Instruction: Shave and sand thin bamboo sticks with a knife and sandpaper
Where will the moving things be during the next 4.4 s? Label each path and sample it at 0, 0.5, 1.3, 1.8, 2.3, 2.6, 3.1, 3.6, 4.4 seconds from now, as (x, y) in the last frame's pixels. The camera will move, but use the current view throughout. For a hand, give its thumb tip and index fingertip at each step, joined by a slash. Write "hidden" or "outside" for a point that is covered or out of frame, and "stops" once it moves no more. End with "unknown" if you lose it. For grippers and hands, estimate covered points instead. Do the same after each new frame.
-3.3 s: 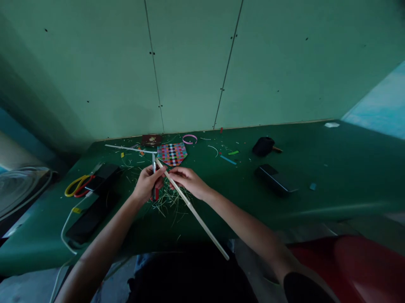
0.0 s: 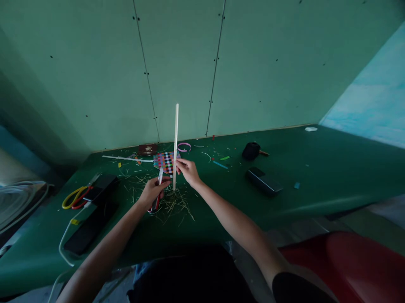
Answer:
flat bamboo stick: (176, 147) (174, 152) (171, 154) (160, 174) (168, 171) (160, 169) (157, 171) (157, 171) (160, 171)
red and silver utility knife: (159, 190) (160, 191) (157, 189) (151, 184) (153, 185) (160, 186) stops
left hand: (171, 182)/(170, 179) (173, 184)/(171, 183) (169, 179)/(168, 182) (161, 174)/(159, 176) (157, 172)/(162, 180) (164, 176)/(164, 189) (164, 179)/(163, 192) (164, 179)/(163, 191) (164, 177)/(162, 188)
right hand: (175, 161)/(171, 161) (174, 162)/(168, 162) (170, 170)/(166, 166) (164, 178)/(162, 186) (167, 174)/(167, 173) (167, 176)/(161, 172) stops

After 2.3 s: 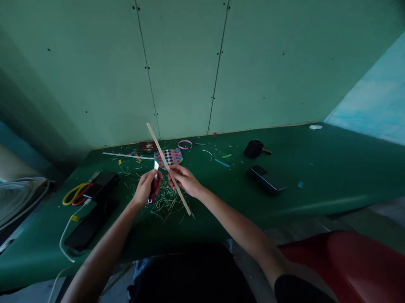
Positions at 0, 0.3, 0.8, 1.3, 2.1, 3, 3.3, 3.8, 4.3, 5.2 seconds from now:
flat bamboo stick: (169, 169) (160, 167) (158, 168) (157, 169) (161, 169) (183, 159) (177, 164) (176, 167) (169, 172) (172, 169)
red and silver utility knife: (154, 183) (160, 183) (159, 185) (158, 186) (158, 185) (159, 182) (160, 182) (164, 186) (165, 191) (159, 183)
left hand: (158, 170)/(163, 178) (165, 174)/(165, 187) (165, 176)/(163, 190) (165, 177)/(163, 189) (164, 175)/(162, 186) (166, 173)/(167, 182) (169, 176)/(168, 182) (171, 178)/(172, 186) (172, 179)/(173, 188) (165, 174)/(165, 185)
right hand: (168, 172)/(167, 171) (167, 174)/(161, 170) (166, 177)/(160, 173) (167, 176)/(161, 173) (167, 174)/(162, 172) (187, 166)/(181, 165) (182, 171)/(177, 166) (180, 174)/(173, 170) (174, 179)/(168, 173) (174, 175)/(171, 172)

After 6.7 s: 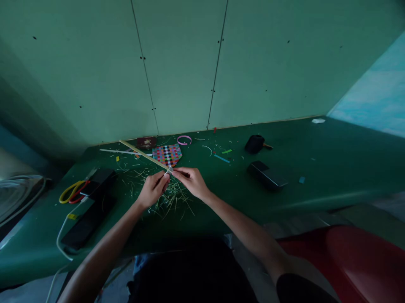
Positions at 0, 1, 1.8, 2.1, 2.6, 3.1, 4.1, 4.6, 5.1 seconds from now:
flat bamboo stick: (168, 168) (180, 168) (171, 163) (171, 160) (170, 161) (169, 164) (160, 157) (179, 141) (184, 138)
red and silver utility knife: (162, 183) (155, 179) (153, 181) (156, 183) (158, 184) (157, 183) (148, 177) (157, 185) (155, 186)
left hand: (169, 175)/(167, 186) (159, 167)/(161, 174) (165, 172)/(165, 179) (171, 179)/(171, 180) (173, 180)/(174, 179) (173, 178)/(173, 177) (162, 170)/(161, 169) (172, 182)/(173, 181) (170, 183)/(171, 181)
right hand: (172, 173)/(168, 170) (182, 169)/(176, 172) (172, 162)/(167, 157) (170, 160)/(167, 151) (169, 164)/(168, 152) (168, 166)/(165, 151) (162, 178)/(160, 169) (174, 162)/(173, 155) (177, 161)/(174, 153)

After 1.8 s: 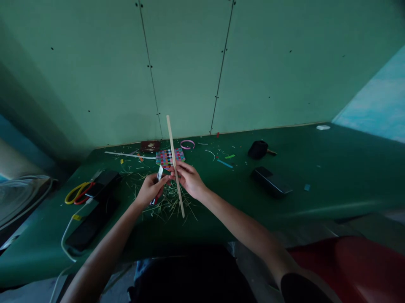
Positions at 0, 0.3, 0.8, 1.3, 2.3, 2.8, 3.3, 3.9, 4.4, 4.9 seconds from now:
flat bamboo stick: (175, 167) (175, 164) (174, 165) (173, 168) (165, 161) (183, 146) (188, 143) (197, 157) (181, 174) (183, 175)
red and silver utility knife: (157, 184) (159, 186) (161, 187) (161, 186) (152, 181) (160, 189) (159, 189) (148, 180) (166, 193) (167, 192)
left hand: (169, 176)/(169, 183) (175, 183)/(175, 184) (177, 184)/(178, 183) (177, 182)/(177, 181) (166, 173)/(165, 173) (175, 186)/(176, 185) (173, 187)/(174, 184) (158, 169)/(158, 174) (174, 179)/(178, 186) (175, 177)/(177, 182)
right hand: (176, 166)/(171, 161) (175, 164)/(171, 155) (174, 168)/(172, 156) (172, 170)/(170, 155) (166, 182)/(164, 173) (178, 166)/(177, 159) (181, 165)/(178, 157) (192, 160)/(185, 156) (179, 172)/(170, 170) (179, 175)/(175, 175)

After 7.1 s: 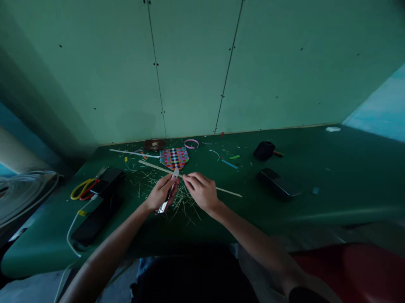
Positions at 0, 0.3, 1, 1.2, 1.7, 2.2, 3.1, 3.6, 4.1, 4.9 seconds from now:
flat bamboo stick: (190, 178) (191, 180) (214, 185) (221, 188) (228, 191) (218, 181) (206, 176) (192, 184) (179, 174) (176, 176)
red and silver utility knife: (168, 191) (169, 192) (167, 189) (170, 191) (170, 192) (158, 185) (153, 179) (146, 178) (168, 193) (169, 193)
left hand: (177, 177)/(178, 184) (177, 177)/(179, 184) (175, 176)/(176, 183) (177, 178)/(179, 186) (175, 177)/(176, 184) (169, 172)/(169, 173) (163, 169)/(161, 169) (152, 163)/(152, 168) (175, 178)/(176, 189) (177, 180)/(177, 192)
right hand: (185, 179)/(183, 179) (189, 181)/(184, 180) (212, 187)/(206, 186) (218, 189)/(213, 189) (228, 191)/(224, 191) (219, 183)/(211, 178) (200, 177)/(194, 174) (195, 185)/(191, 186) (180, 177)/(175, 172) (178, 179)/(174, 178)

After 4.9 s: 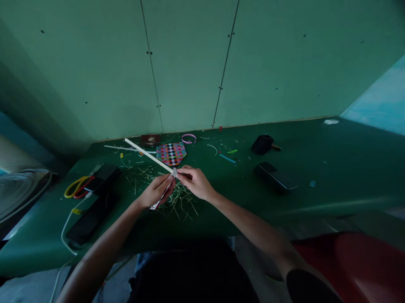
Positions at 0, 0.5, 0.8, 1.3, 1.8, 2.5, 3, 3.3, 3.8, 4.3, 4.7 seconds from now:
flat bamboo stick: (173, 172) (172, 172) (173, 173) (173, 172) (179, 171) (180, 163) (176, 165) (173, 169) (170, 169) stops
red and silver utility knife: (165, 189) (164, 190) (165, 190) (166, 186) (159, 183) (165, 187) (164, 188) stops
left hand: (173, 176)/(173, 187) (173, 177)/(174, 188) (174, 177)/(173, 189) (173, 175)/(173, 186) (165, 169)/(167, 179) (181, 182)/(178, 183) (172, 173)/(174, 182) (176, 177)/(174, 190) (174, 177)/(172, 189) stops
right hand: (175, 175)/(170, 173) (175, 176)/(169, 175) (175, 176)/(170, 176) (175, 174)/(173, 176) (180, 173)/(174, 169) (179, 168)/(177, 157) (176, 172)/(174, 164) (177, 174)/(171, 166) (174, 177)/(168, 168) (174, 177)/(170, 176) (175, 177)/(170, 173)

